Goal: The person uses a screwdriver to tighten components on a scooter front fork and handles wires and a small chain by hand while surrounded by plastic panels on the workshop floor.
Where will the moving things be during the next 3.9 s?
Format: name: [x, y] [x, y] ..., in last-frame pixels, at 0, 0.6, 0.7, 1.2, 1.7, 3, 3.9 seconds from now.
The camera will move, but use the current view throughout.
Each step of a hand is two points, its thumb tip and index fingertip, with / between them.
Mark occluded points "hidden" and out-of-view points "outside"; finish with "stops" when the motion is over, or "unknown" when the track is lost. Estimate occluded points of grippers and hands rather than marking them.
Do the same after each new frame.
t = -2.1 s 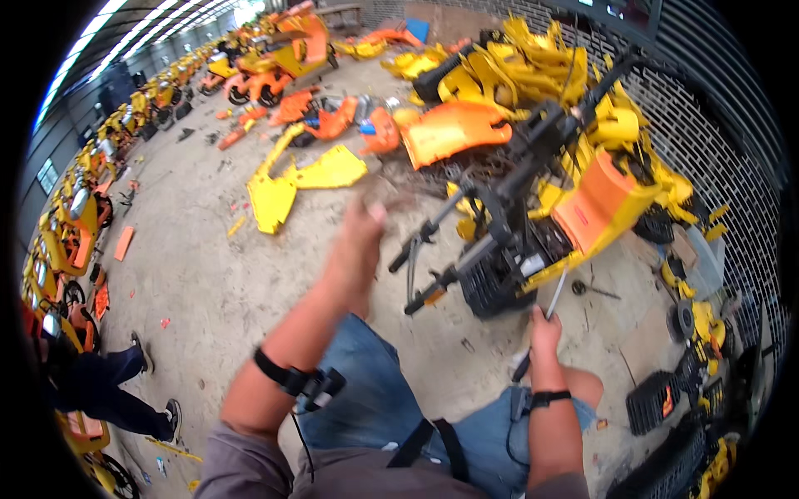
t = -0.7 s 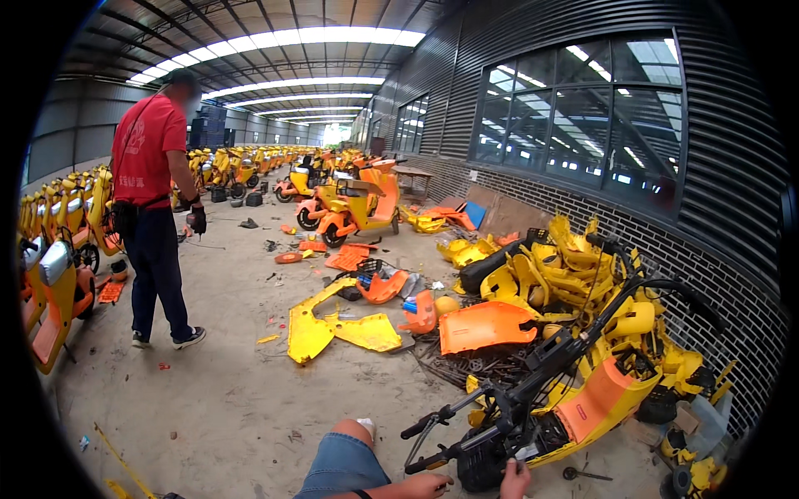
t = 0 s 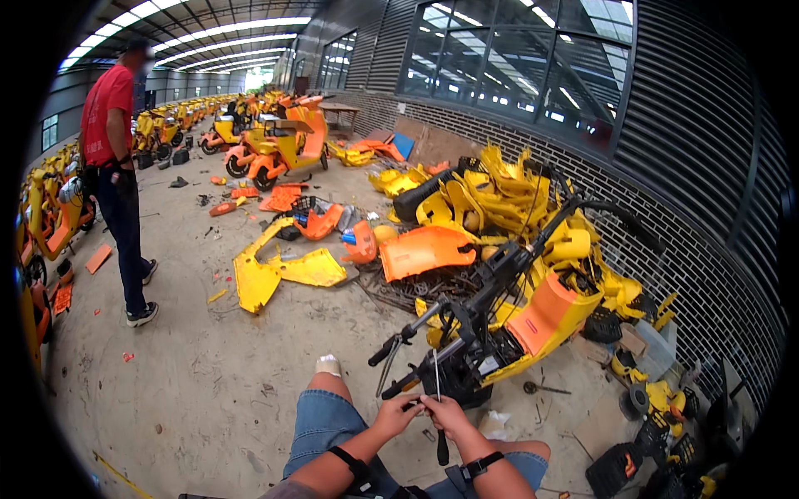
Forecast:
long black-handled screwdriver: [439, 409] [436, 462] [404, 470] [410, 472] [416, 474] [458, 379] [474, 364]
small metal chain with cable: [388, 366] [388, 366] [388, 366] [399, 358] [395, 353] [429, 355] [430, 364]
black scooter front fork and steering column: [459, 327] [459, 327] [464, 316] [460, 325] [462, 331] [461, 316] [442, 321]
left hand: [423, 407]/[420, 397] [426, 410]/[417, 410] [426, 398]/[418, 395] [398, 356]/[392, 359] [395, 356]/[387, 361] [438, 376]/[439, 365] [426, 355]/[423, 351]
right hand: [425, 397]/[425, 406] [429, 463]/[432, 464] [410, 479]/[413, 483] outside [395, 483]/[396, 484] [444, 369]/[439, 372] [463, 360]/[462, 362]

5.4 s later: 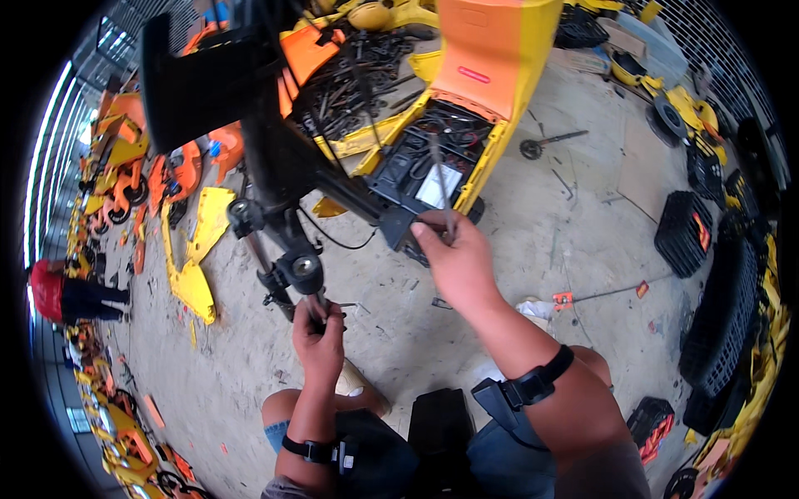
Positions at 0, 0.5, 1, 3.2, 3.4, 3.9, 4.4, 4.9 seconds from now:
long black-handled screwdriver: [448, 215] [458, 228] [456, 226] [403, 281] [408, 276] [408, 277] [404, 283] [410, 280]
small metal chain with cable: [327, 307] [292, 309] [289, 308] [289, 293] [299, 291] [298, 284] [299, 285] [292, 291]
black scooter front fork and steering column: [277, 235] [295, 232] [297, 231] [312, 211] [324, 205] [332, 214] [334, 211] [325, 210]
left hand: [336, 307]/[328, 300] [342, 309]/[333, 298] [343, 310]/[334, 299] [265, 305]/[271, 297] [288, 300]/[294, 291] [305, 295]/[298, 282] [296, 287]/[307, 287] [280, 290]/[294, 297]
right hand: [418, 228]/[425, 223] [426, 220]/[429, 227] [426, 221]/[431, 229] [376, 295]/[385, 290] [383, 292]/[390, 287] [387, 292]/[394, 287] [381, 295]/[390, 291] [389, 295]/[396, 290]

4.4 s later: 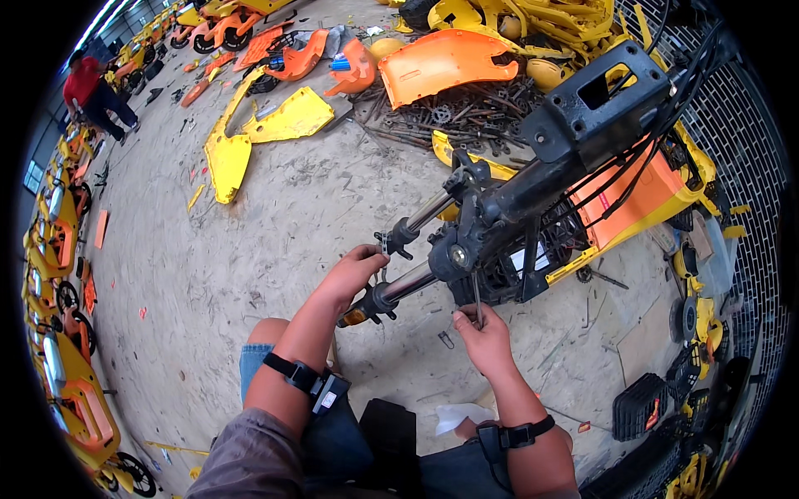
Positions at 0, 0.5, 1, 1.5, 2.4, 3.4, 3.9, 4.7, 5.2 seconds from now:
long black-handled screwdriver: [479, 317] [485, 318] [484, 323] [482, 325] [477, 320] [490, 317] [482, 316] [492, 324] [487, 344]
small metal chain with cable: [382, 253] [377, 255] [375, 260] [378, 259] [371, 268] [375, 257] [376, 254] [369, 268] [376, 286]
black scooter front fork and steering column: [464, 222] [465, 219] [467, 219] [467, 218] [465, 224] [462, 219] [464, 221] [470, 226] [470, 237]
left hand: [384, 255]/[387, 260] [374, 248]/[372, 260] [361, 259]/[371, 261] [372, 286]/[375, 266] [381, 322]/[368, 280] [363, 262]/[370, 263] [368, 265]/[378, 264] [376, 289]/[383, 282] [370, 285]/[382, 281]

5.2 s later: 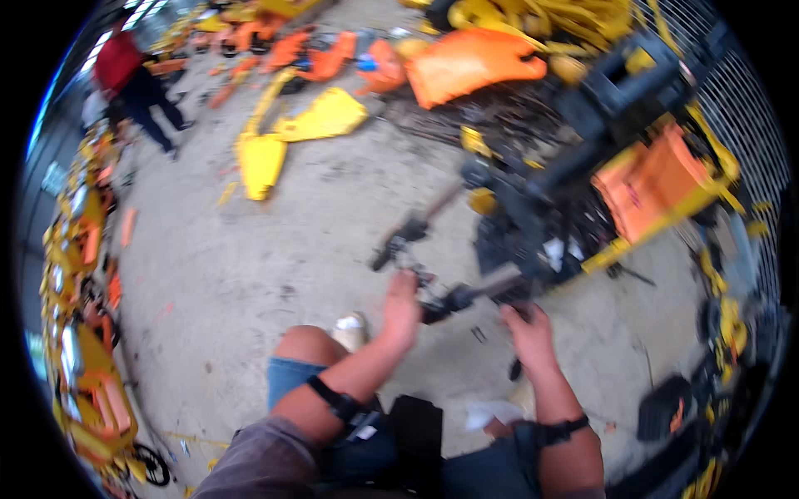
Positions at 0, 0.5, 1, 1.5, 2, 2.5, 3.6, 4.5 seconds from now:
long black-handled screwdriver: [523, 334] [519, 331] [512, 315] [502, 300] [506, 308] [504, 306] [509, 314] [517, 293]
small metal chain with cable: [415, 274] [418, 266] [409, 271] [382, 261] [382, 269] [389, 271] [375, 281] [405, 277]
black scooter front fork and steering column: [512, 222] [513, 219] [537, 223] [530, 214] [519, 212] stops
left hand: [409, 272]/[421, 270] [427, 283]/[428, 289] [410, 282]/[400, 278] [407, 283]/[412, 277] [399, 301]/[405, 293] [418, 316]/[426, 294] [455, 306]/[455, 288] [414, 337]/[413, 335]
right hand: [508, 310]/[507, 312] [505, 308]/[506, 309] [490, 303]/[492, 307] [500, 309]/[501, 313] [503, 314]/[506, 317] [498, 312]/[503, 318] [505, 316]/[509, 323] [508, 304]/[511, 307]

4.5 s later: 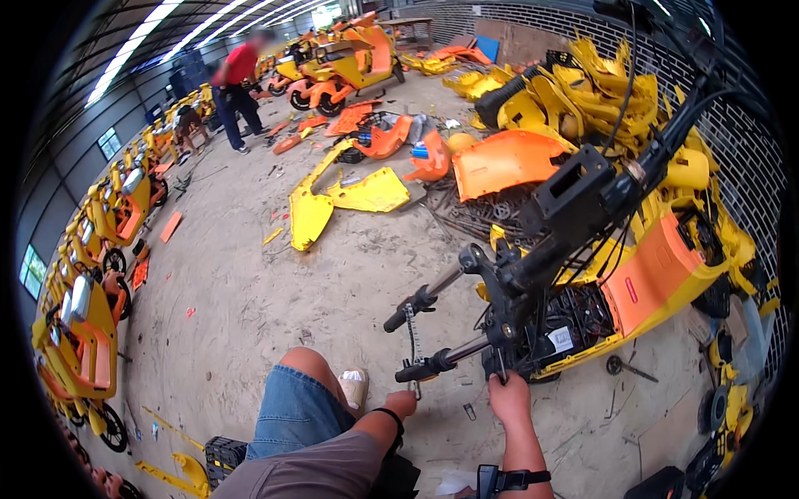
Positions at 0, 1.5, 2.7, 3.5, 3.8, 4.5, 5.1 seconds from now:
small metal chain with cable: [415, 349] [405, 339] [410, 337] [386, 329] [348, 310] [349, 326] [409, 350]
left hand: [411, 403]/[410, 402] [458, 385]/[459, 386] [383, 307]/[391, 329] [311, 278]/[325, 308] [240, 258]/[261, 257] [339, 288]/[350, 297] [411, 317]/[416, 340]

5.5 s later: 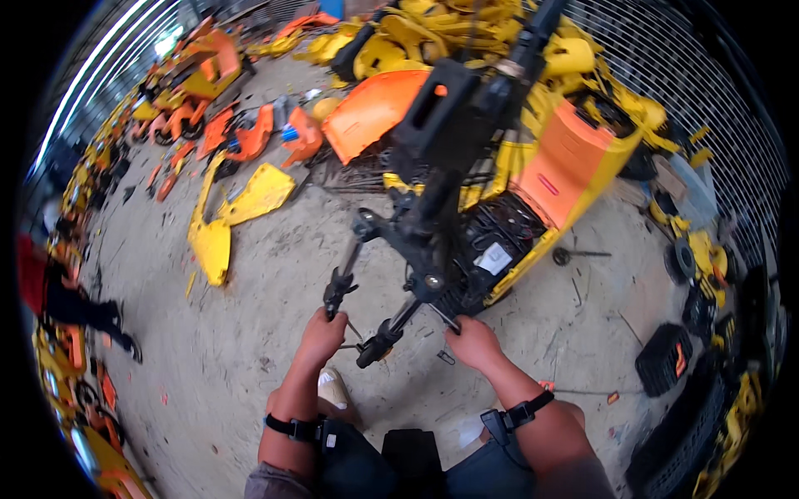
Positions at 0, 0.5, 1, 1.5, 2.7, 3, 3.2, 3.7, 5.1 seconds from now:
long black-handled screwdriver: [451, 324] [447, 321] [451, 326] [478, 317] [471, 294] [468, 296] [467, 298] [462, 301] [454, 328]
small metal chain with cable: [351, 333] [344, 370] [408, 382] [425, 332] [410, 276] [408, 281] [407, 283] [410, 279] [427, 286]
left hand: [344, 311]/[339, 320] [344, 384]/[330, 381] [396, 392]/[406, 387] [416, 348]/[414, 339] [396, 304]/[400, 277] [397, 316]/[398, 293] [397, 322]/[394, 303] [397, 323]/[392, 310] [430, 322]/[420, 314]
right hand: [446, 333]/[452, 332] [444, 327]/[450, 327] [447, 333]/[448, 335] [457, 307]/[447, 306] [453, 284]/[446, 282] [452, 288]/[446, 286] [451, 291]/[447, 288] [448, 294]/[445, 292] [449, 297]/[443, 294]

